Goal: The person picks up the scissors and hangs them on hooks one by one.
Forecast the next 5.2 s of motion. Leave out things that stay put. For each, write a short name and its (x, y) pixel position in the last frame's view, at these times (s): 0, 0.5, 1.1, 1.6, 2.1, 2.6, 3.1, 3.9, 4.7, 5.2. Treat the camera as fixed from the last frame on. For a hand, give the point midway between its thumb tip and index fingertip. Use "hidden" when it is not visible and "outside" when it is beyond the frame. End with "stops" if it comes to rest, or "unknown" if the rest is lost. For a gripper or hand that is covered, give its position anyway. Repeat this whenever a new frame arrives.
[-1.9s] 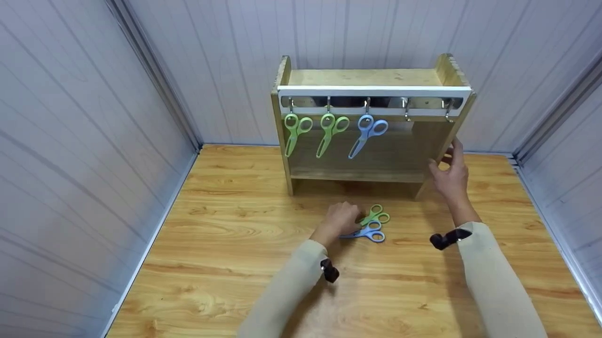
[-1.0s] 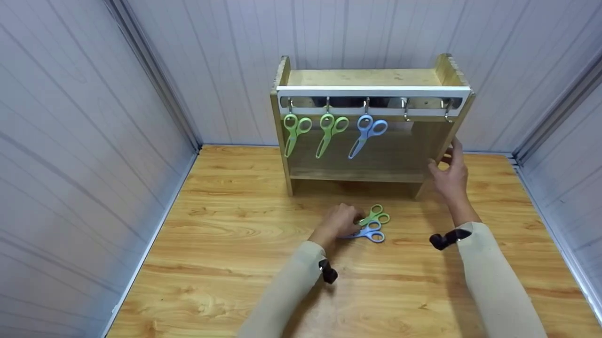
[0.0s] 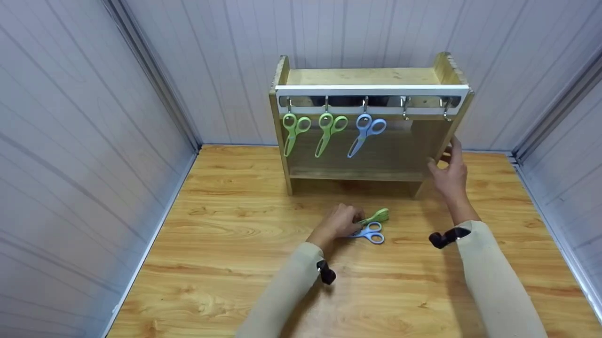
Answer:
green scissors: (373, 219) (372, 217) (372, 216) (373, 209) (375, 201) (378, 193) (383, 186) (391, 170) (398, 155) (403, 145)
left hand: (359, 221) (359, 220) (360, 218) (361, 213) (361, 205) (365, 198) (371, 191) (378, 178) (386, 165) (391, 155)

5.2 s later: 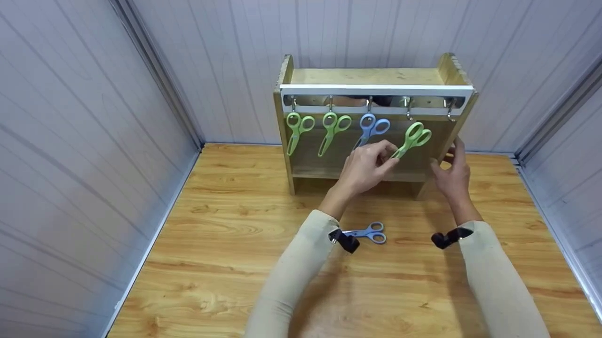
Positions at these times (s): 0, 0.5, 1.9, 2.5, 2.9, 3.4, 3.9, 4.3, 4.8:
left hand: (395, 155) (397, 148) (389, 156) (385, 158) (384, 158) (378, 168) (369, 181) (359, 192) (352, 200)

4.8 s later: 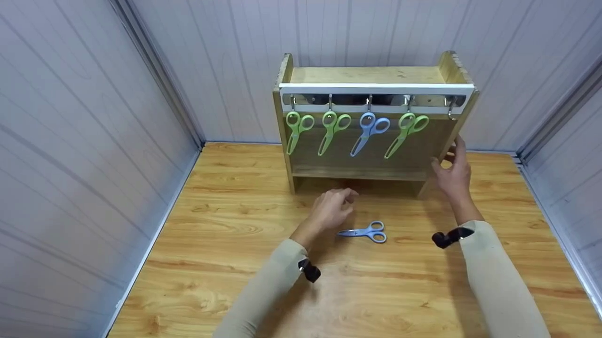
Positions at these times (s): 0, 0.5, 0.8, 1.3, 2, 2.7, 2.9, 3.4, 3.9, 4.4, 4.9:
blue scissors: (366, 232) (366, 232) (366, 232) (366, 232) (366, 233) (367, 232) (366, 234) (365, 236) (366, 236) (365, 230) (371, 221)
left hand: (352, 200) (354, 210) (356, 216) (356, 225) (351, 231) (350, 231) (349, 232) (348, 233) (350, 233) (353, 232) (355, 223)

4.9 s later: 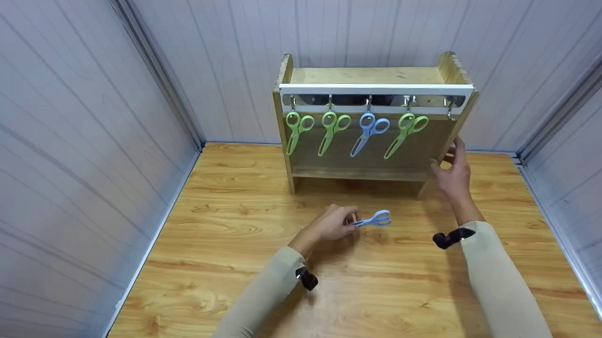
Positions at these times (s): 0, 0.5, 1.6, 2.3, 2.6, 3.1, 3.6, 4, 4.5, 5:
blue scissors: (371, 221) (374, 207) (399, 179) (413, 164) (423, 156) (437, 147) (441, 140) stops
left hand: (355, 223) (359, 211) (384, 184) (396, 170) (406, 163) (420, 155) (425, 149) (423, 150) stops

